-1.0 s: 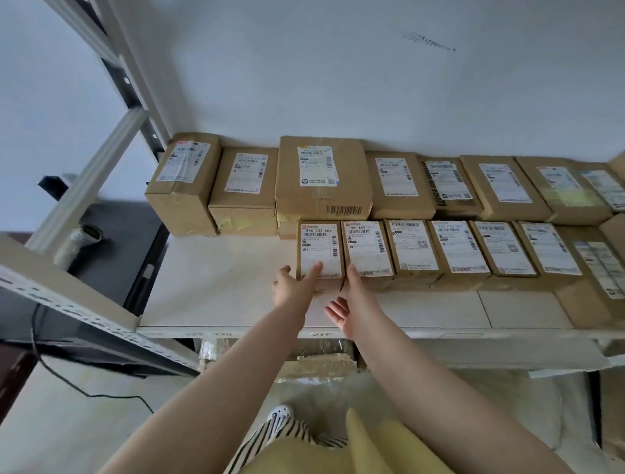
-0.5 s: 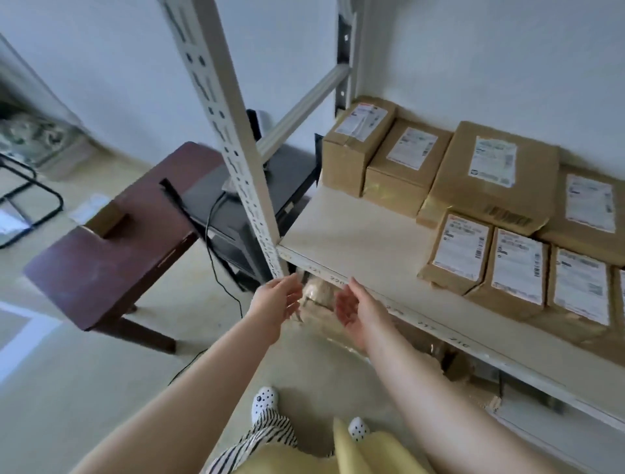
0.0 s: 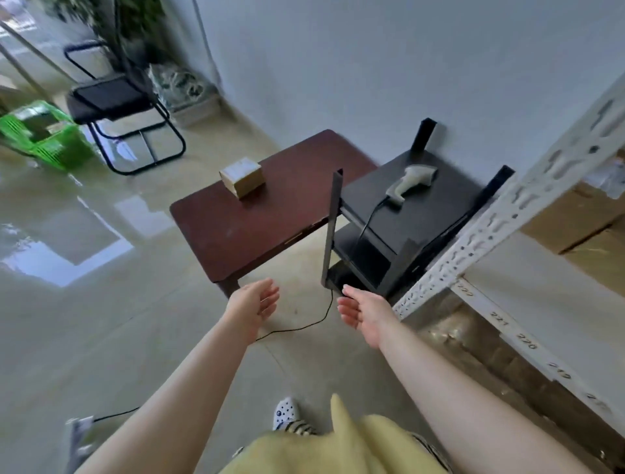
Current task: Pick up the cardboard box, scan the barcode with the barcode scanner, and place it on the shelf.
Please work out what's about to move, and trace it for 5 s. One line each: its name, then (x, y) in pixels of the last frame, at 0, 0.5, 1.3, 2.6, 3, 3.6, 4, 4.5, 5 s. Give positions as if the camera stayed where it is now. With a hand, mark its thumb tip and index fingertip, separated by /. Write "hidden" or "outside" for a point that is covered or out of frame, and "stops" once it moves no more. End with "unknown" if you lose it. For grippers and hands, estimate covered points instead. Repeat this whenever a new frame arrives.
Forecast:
small cardboard box with white label: (242, 178) (242, 178) (242, 178) (276, 113) (359, 87) (418, 130) (384, 131) (368, 131) (376, 128)
gray handheld barcode scanner: (409, 182) (409, 182) (409, 182) (409, 182) (409, 182) (409, 182) (409, 182) (406, 181) (411, 129)
left hand: (273, 282)/(275, 285) (228, 232)/(226, 238) (225, 161)/(210, 169) (268, 107)/(273, 119) (350, 79)/(351, 95) (406, 120)/(403, 128) (375, 124)/(372, 131) (359, 124)/(354, 132) (371, 116)/(361, 129)
right hand: (342, 289)/(341, 294) (272, 218)/(275, 223) (247, 158)/(262, 168) (278, 105)/(288, 116) (357, 76)/(367, 88) (419, 126)/(419, 136) (407, 161)/(422, 181) (395, 179)/(410, 185) (411, 119)/(404, 127)

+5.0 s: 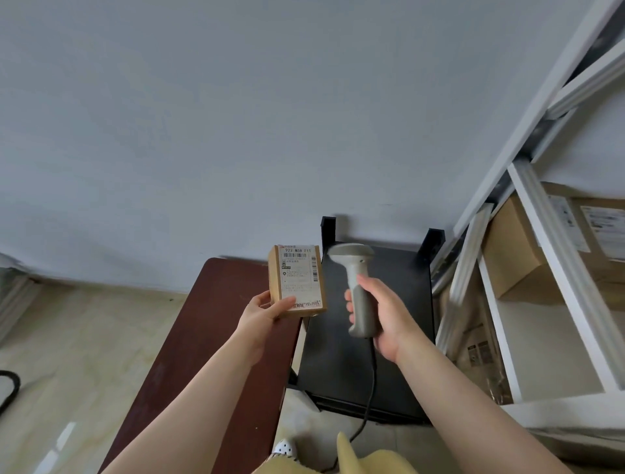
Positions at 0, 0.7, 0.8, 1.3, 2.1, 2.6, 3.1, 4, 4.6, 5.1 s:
small cardboard box with white label: (297, 280) (307, 282) (307, 281) (295, 280) (290, 284) (295, 297) (314, 319) outside outside outside
gray handheld barcode scanner: (358, 285) (345, 291) (353, 292) (356, 301) (379, 305) (360, 308) (358, 308) (358, 308) (358, 308) hidden
left hand: (297, 298)/(280, 292) (313, 300)/(293, 293) (305, 298)/(294, 291) (281, 294)/(283, 283) (277, 301)/(279, 292) (287, 325)/(287, 314) (310, 349)/(305, 336) outside outside outside
right hand: (354, 279)/(349, 288) (342, 281)/(331, 293) (349, 285)/(344, 295) (357, 310)/(356, 307) (372, 298)/(383, 305) (357, 308)/(365, 315) (361, 319)/(351, 335) outside outside outside

